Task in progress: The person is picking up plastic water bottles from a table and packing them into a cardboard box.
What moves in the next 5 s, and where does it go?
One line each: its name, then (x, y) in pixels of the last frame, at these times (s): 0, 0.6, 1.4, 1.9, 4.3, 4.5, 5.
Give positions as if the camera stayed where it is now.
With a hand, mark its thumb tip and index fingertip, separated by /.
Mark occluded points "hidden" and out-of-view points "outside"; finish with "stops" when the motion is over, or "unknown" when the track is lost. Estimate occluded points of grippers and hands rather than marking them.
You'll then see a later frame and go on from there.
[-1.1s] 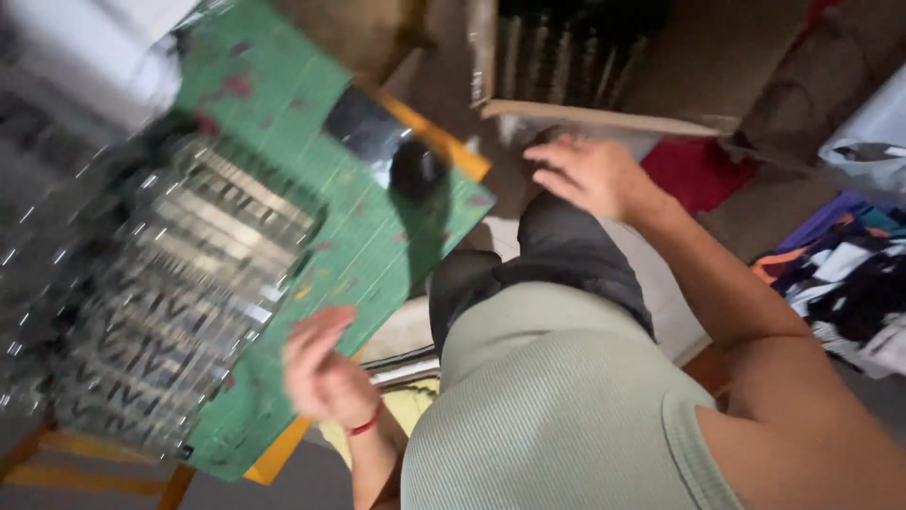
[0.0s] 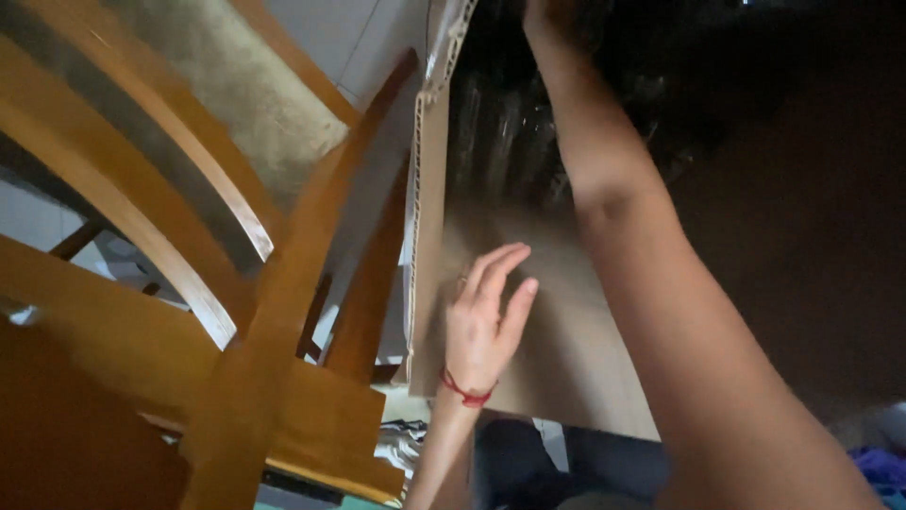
clear plastic bottle with black cap: hidden hidden (505, 223) (506, 240) (509, 484) outside outside
clear plastic bottle with black cap: hidden hidden hidden hidden hidden (565, 116) outside
left hand: (532, 281)/(530, 250) (530, 255)/(513, 209) (548, 289)/(462, 215) (536, 298)/(485, 226) outside outside outside

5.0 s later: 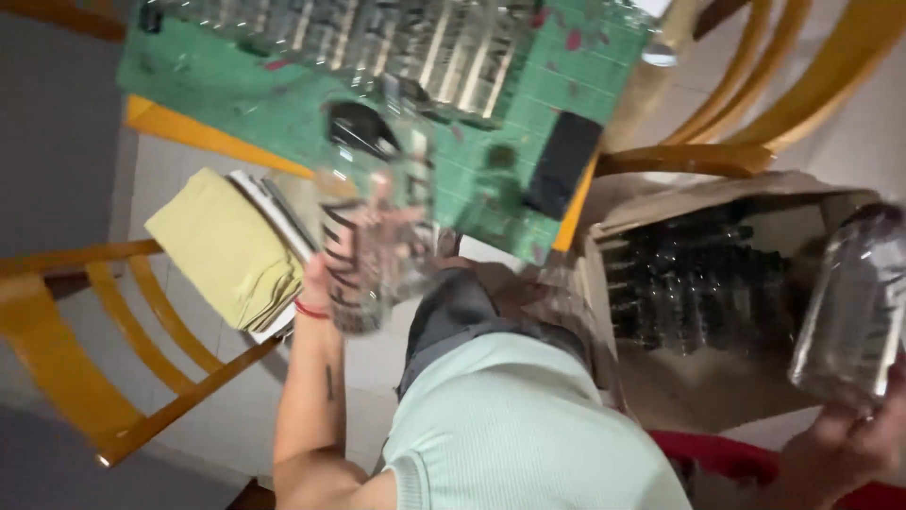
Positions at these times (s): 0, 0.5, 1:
clear plastic bottle with black cap: (408, 191) (133, 28) hidden
clear plastic bottle with black cap: (355, 220) (83, 23) outside
clear plastic bottle with black cap: (854, 309) (556, 125) (403, 78)
left hand: (315, 253)/(374, 209) (48, 24)/(117, 25) outside
right hand: (853, 401)/(880, 377) (571, 232)/(597, 185) (413, 162)/(433, 124)

